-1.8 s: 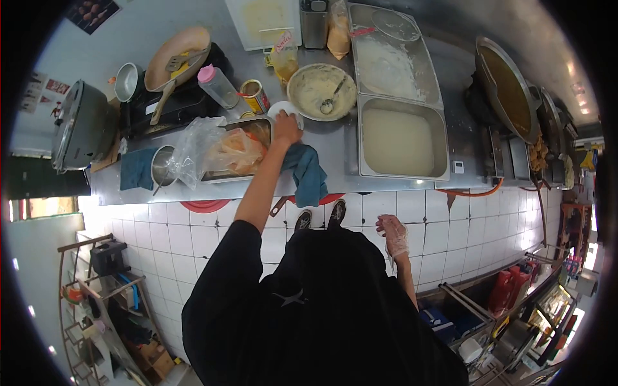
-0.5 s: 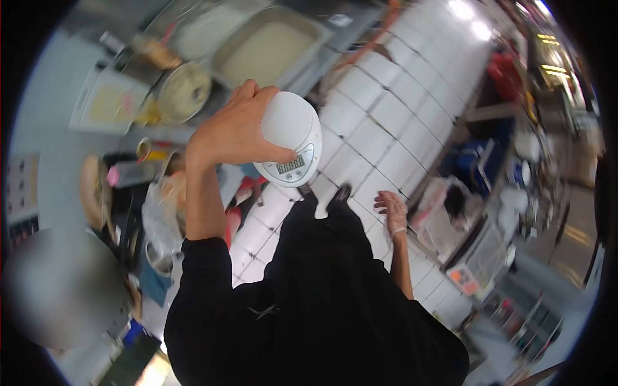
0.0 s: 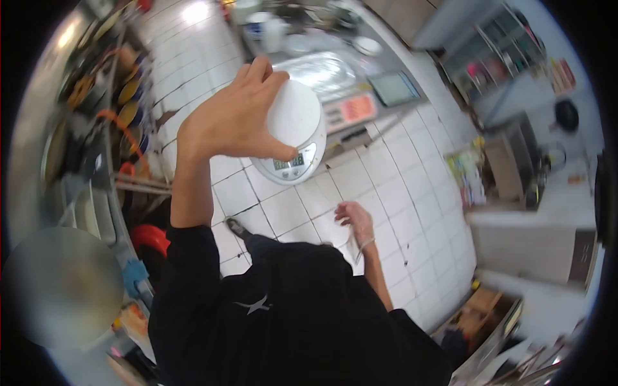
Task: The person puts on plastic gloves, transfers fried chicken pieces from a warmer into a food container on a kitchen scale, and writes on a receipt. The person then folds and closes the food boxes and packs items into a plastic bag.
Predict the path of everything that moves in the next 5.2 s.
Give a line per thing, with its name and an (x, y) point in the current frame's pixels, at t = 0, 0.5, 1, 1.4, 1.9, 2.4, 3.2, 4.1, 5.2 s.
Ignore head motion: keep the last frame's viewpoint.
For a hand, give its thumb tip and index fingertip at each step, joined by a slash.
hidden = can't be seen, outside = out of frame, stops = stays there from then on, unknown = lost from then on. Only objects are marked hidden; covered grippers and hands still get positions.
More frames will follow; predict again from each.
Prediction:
white digital kitchen scale: (289, 132) (482, 83) (469, 30) (439, 3) outside outside outside stops
left hand: (284, 150)/(278, 85) (479, 87)/(474, 60) (468, 34)/(460, 18) (440, 7)/outside outside outside outside outside outside
right hand: (350, 205)/(341, 205) (477, 195)/(467, 191) (484, 181)/(475, 181) (468, 25)/(458, 19) outside outside outside outside outside

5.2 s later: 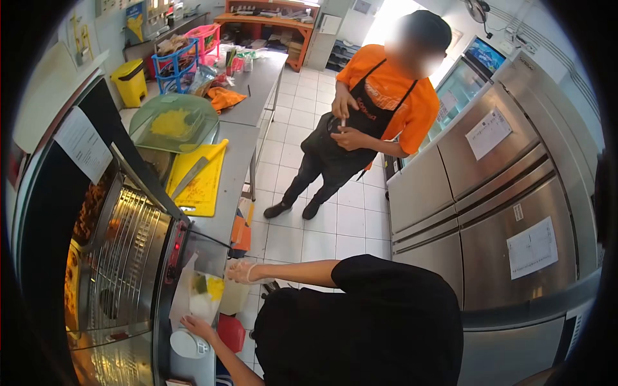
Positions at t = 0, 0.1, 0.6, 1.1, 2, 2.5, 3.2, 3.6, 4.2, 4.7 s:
open paper food box with rice: (201, 295) (203, 303) (189, 341) (181, 339) (178, 343) stops
left hand: (183, 317)/(180, 316) (184, 326)/(180, 324) (178, 358)/(170, 356) (214, 361)/(205, 355) (223, 350)/(205, 346) (219, 356)/(214, 351) (253, 369)/(253, 366) unknown
right hand: (232, 279)/(232, 277) (239, 282)/(237, 280) (255, 286)/(250, 282) (251, 274)/(257, 280) (205, 332)/(202, 327) (160, 307)/(155, 304) (54, 254)/(49, 242) unknown

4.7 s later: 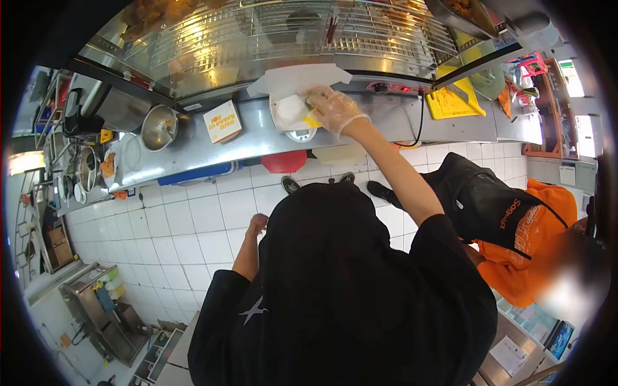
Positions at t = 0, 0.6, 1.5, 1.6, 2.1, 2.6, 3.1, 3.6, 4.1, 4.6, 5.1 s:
left hand: (268, 220)/(268, 223) (296, 114)/(298, 109) (307, 111)/(304, 107) (306, 113)/(302, 110) (272, 152)/(272, 168) (294, 229)/(295, 231) (309, 242)/(310, 243) (285, 229)/(287, 233) (279, 238)/(282, 241) (278, 235)/(281, 238) (274, 231)/(277, 235)
right hand: (315, 110)/(314, 100) (384, 108)/(385, 106) (355, 99)/(356, 99) (337, 104)/(340, 102) (445, 29)/(443, 18) outside outside outside outside outside outside

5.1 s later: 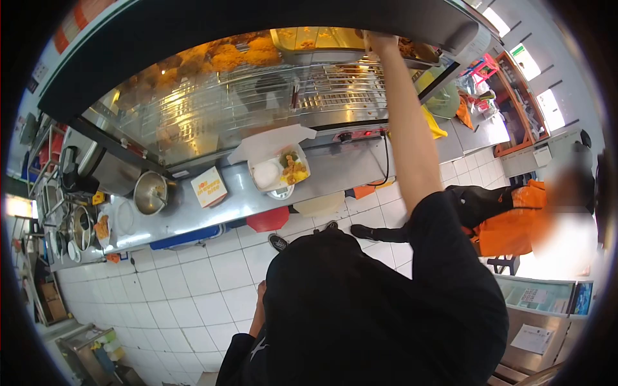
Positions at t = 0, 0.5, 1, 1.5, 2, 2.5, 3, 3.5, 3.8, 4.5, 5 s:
handful of fried chicken pieces: hidden hidden (320, 133) (285, 167) stops
left hand: (269, 284)/(273, 288) (263, 284)/(267, 288) (259, 289)/(262, 292) (260, 287)/(263, 291) (267, 285)/(265, 288) (281, 279)/(281, 281) (283, 287)/(287, 287) (300, 280)/(302, 281) (295, 267)/(298, 269) (291, 268)/(293, 264) (302, 279)/(305, 278)
right hand: (360, 12)/(372, 5) (370, 17)/(380, 20) (309, 128)/(315, 126) (284, 165)/(282, 156) (388, 105)/(384, 91) (318, 43)/(325, 28) (319, 33)/(320, 19) (300, 26)/(295, 12) (289, 29)/(280, 14) (306, 37)/(299, 21) (325, 41)/(323, 43)

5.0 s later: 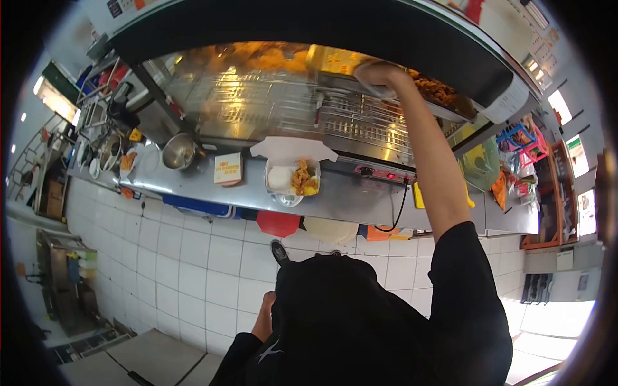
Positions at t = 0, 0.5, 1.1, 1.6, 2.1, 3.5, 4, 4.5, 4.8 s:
handful of fried chicken pieces: hidden hidden hidden (370, 121) (303, 176) stops
left hand: (277, 287)/(281, 288) (257, 281)/(261, 282) (238, 269)/(241, 270) (247, 257)/(250, 259) (293, 117)/(302, 115) (472, 201)/(473, 182) (475, 190)/(477, 174) (471, 197)/(472, 180) (464, 193)/(458, 178)
right hand: (357, 69)/(358, 71) (364, 67)/(371, 75) (378, 66)/(383, 68) (349, 117)/(359, 113) (330, 171)/(331, 167) (483, 181)/(478, 175) (464, 190)/(459, 181) (471, 191)/(462, 183) (461, 195)/(456, 187)

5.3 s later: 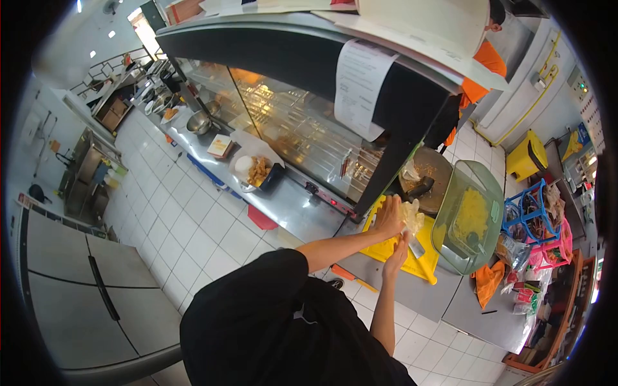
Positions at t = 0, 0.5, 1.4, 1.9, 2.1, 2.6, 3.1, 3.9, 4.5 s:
open paper food box with rice: (254, 167) (254, 167) (254, 166) (274, 206) (342, 264) (463, 300) stops
handful of fried chicken pieces: (259, 170) (259, 170) (259, 171) (278, 220) (346, 274) (464, 308) (470, 301) stops
printed paper receipt: (360, 87) (360, 87) (307, 130) (394, 296) (430, 374) (481, 380) (485, 339) (497, 320) (496, 316)
black pen: (490, 312) (490, 312) (490, 312) (490, 312) (490, 312) (490, 312) (490, 312) (496, 316) (486, 329)
left hand: (403, 220)/(396, 203) (263, 256)/(269, 262) (241, 163)/(244, 155) (262, 203)/(270, 190) (327, 257)/(334, 241) (458, 303)/(454, 284) (482, 343)/(486, 334) (493, 328)/(501, 314) (493, 317)/(501, 310)
right hand: (400, 241)/(406, 233) (350, 286)/(338, 290) (303, 128)/(331, 113) (399, 313)/(435, 299) (434, 380)/(455, 373) (483, 383)/(490, 376) (483, 342)/(490, 332) (500, 321)/(499, 322) (492, 331)/(489, 333)

